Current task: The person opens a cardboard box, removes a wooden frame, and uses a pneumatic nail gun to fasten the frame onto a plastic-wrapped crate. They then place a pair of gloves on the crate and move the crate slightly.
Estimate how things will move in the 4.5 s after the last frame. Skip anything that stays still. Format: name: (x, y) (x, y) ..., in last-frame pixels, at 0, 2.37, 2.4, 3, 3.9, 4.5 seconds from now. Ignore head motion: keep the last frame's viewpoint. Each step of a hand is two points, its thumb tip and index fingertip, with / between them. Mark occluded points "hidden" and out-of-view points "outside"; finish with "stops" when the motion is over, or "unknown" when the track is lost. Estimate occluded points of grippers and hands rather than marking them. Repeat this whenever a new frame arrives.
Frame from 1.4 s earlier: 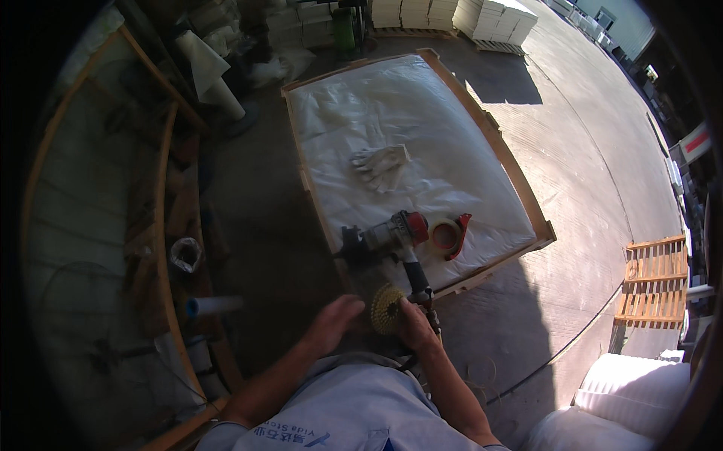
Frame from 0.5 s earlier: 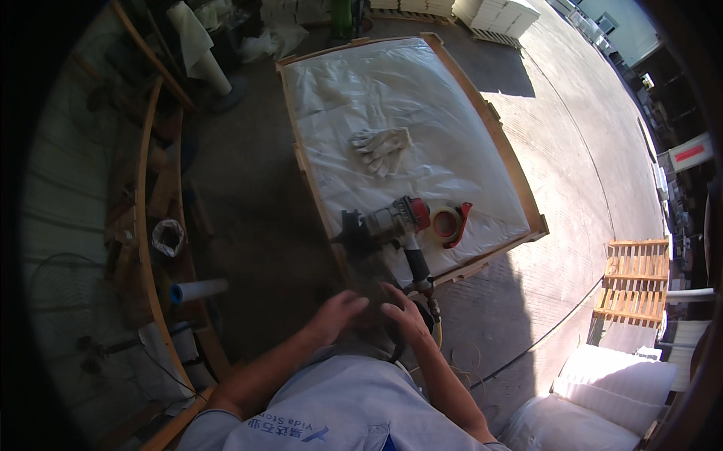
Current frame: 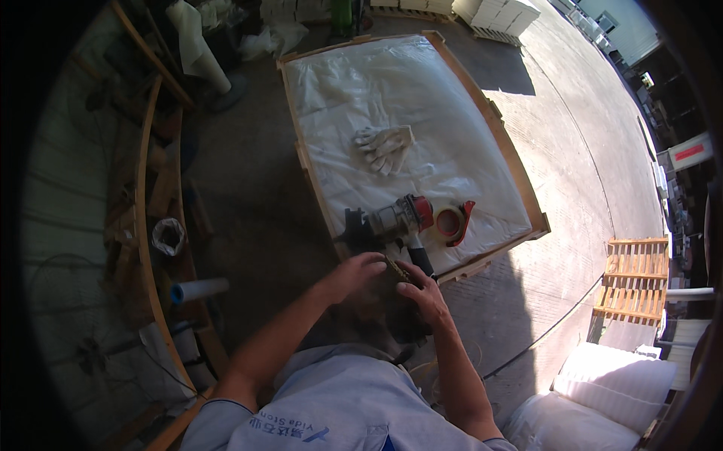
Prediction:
left hand: (382, 264)/(385, 265) (362, 251)/(360, 260) (363, 251)/(361, 260) (366, 243)/(353, 254) stops
right hand: (401, 287)/(398, 264) (385, 261)/(386, 257) (385, 261)/(386, 257) (381, 257)/(384, 262) (422, 284)/(425, 279) (428, 308)/(434, 305)

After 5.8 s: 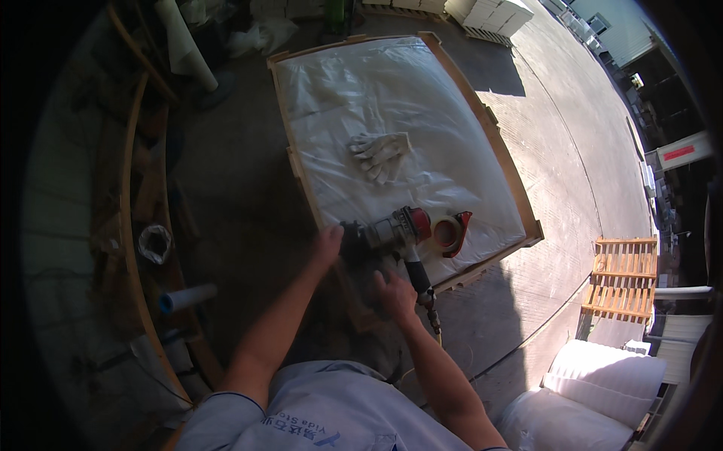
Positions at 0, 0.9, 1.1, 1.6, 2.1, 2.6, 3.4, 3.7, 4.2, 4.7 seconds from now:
tape roll in red dispenser: (450, 233) (450, 233) (450, 233) (451, 228) (469, 213) (329, 286) (173, 229) (143, 220) (112, 234) (144, 221)
left hand: (338, 226)/(337, 230) (353, 259)/(352, 274) (342, 262)/(346, 279) (279, 346)/(285, 355) (285, 374)/(291, 382) (259, 316)/(268, 319) (174, 244)/(183, 241) (143, 226)/(150, 225) (123, 225)/(118, 231) (154, 218)/(160, 225)
right hand: (378, 274)/(386, 275) (374, 276)/(384, 273) (376, 274)/(385, 271) (447, 234)/(458, 230) (470, 221)/(467, 220) (326, 289)/(333, 277) (176, 230)/(185, 218) (211, 201)/(220, 199) (271, 254)/(276, 263) (242, 293)/(239, 299)

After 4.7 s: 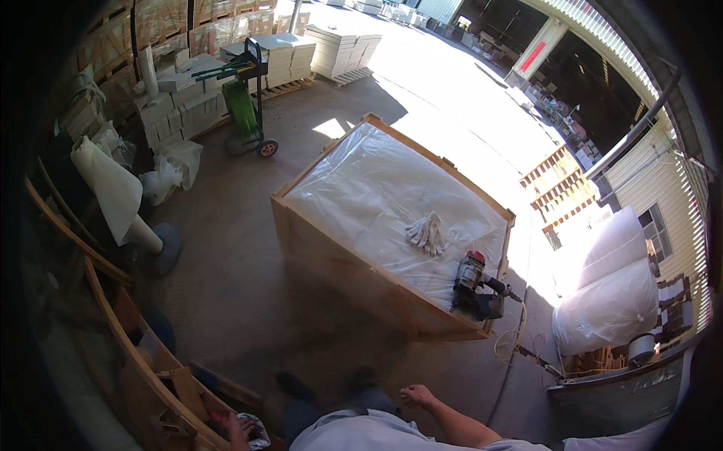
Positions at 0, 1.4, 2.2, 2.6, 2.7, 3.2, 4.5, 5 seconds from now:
red and grey pneumatic nail gun: (470, 280) (470, 280) (470, 280) (470, 280) (470, 280) (468, 276) (534, 346) (537, 322)
left hand: (231, 412)/(239, 414) (446, 310)/(441, 316) (464, 305)/(458, 306) (449, 342)/(442, 345) (438, 351)/(432, 355) (416, 388)/(413, 395) (505, 302)/(500, 308) (496, 218)/(489, 220)
right hand: (401, 390)/(403, 396) (450, 414)/(446, 417) (505, 382)/(501, 384) (523, 308)/(516, 306) (518, 295)/(512, 292) (479, 282)/(471, 286) (534, 358)/(534, 359) (526, 343)/(527, 345)

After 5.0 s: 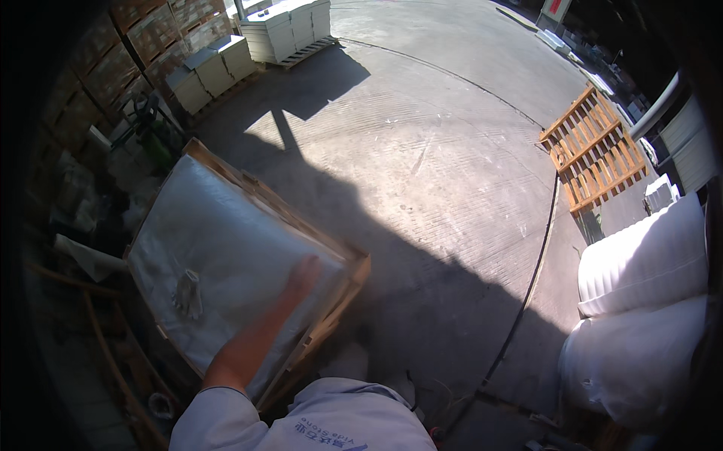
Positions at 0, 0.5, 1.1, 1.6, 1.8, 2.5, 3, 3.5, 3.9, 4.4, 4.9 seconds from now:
red and grey pneumatic nail gun: (445, 415) (462, 380) (484, 272) (472, 249) (477, 260) (482, 246) (463, 210) (397, 162) (341, 172) (313, 204) (313, 203)
left hand: (317, 262)/(314, 262) (315, 227)/(311, 238) (302, 242)/(298, 254) (302, 245)/(298, 258) (303, 244)/(299, 257) (306, 247)/(299, 258) (279, 230)/(274, 244) (262, 222)/(256, 233) (257, 224)/(248, 238) (256, 263)/(245, 272) (263, 274)/(250, 273)
right hand: (416, 435)/(423, 435) (449, 400)/(458, 395) (488, 288)/(491, 285) (477, 263)/(480, 261) (483, 274)/(486, 273) (485, 261)/(487, 260) (471, 225)/(476, 226) (407, 174)/(409, 178) (347, 183)/(348, 185) (319, 214)/(320, 215) (319, 212)/(319, 215)

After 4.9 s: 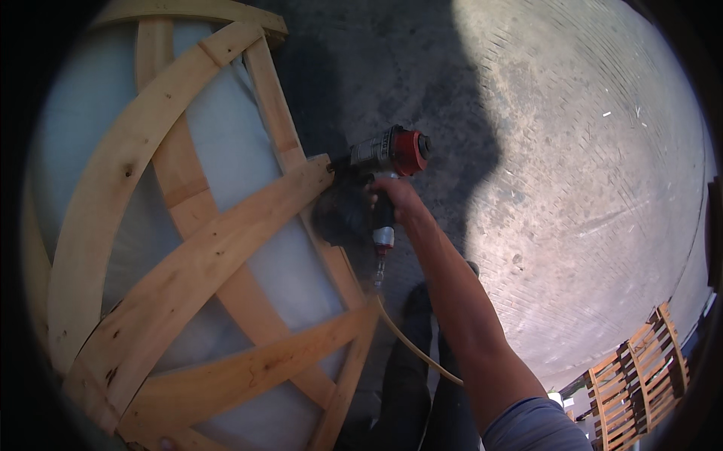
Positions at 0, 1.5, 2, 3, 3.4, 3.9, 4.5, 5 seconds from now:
red and grey pneumatic nail gun: (378, 154) (542, 340) (542, 423) outside outside (196, 441) (198, 447) outside
left hand: (182, 442)/(166, 429) (182, 402)/(180, 388) (181, 387)/(186, 379) (333, 429)/(339, 432) (346, 435)/(354, 434) (330, 430)/(336, 428) (295, 425)/(300, 423) (295, 424)/(300, 423)
right hand: (377, 185)/(374, 185) (531, 356)/(539, 356) (509, 414)/(514, 403) outside outside/(221, 446) (238, 431)/(224, 429) (244, 448)/(224, 441) (136, 386)/(126, 374)

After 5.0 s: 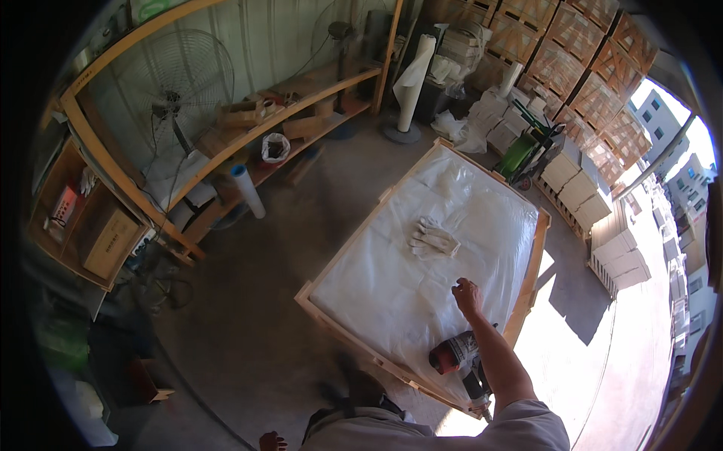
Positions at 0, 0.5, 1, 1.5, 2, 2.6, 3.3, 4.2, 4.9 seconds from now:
pair of white work gloves: (434, 239) (431, 239) (407, 233) (282, 288) (191, 427) outside outside outside (139, 437)
left hand: (272, 432)/(276, 434) (277, 446)/(281, 444) (280, 437)/(285, 439) (264, 435)/(269, 435) (206, 426)/(212, 420) outside/(175, 446) outside outside outside
right hand: (455, 290)/(460, 282) (446, 257)/(451, 246) (431, 242)/(417, 236) (305, 288)/(294, 286) (203, 423)/(200, 416) (170, 443)/(163, 443) outside outside (135, 430)/(138, 430)

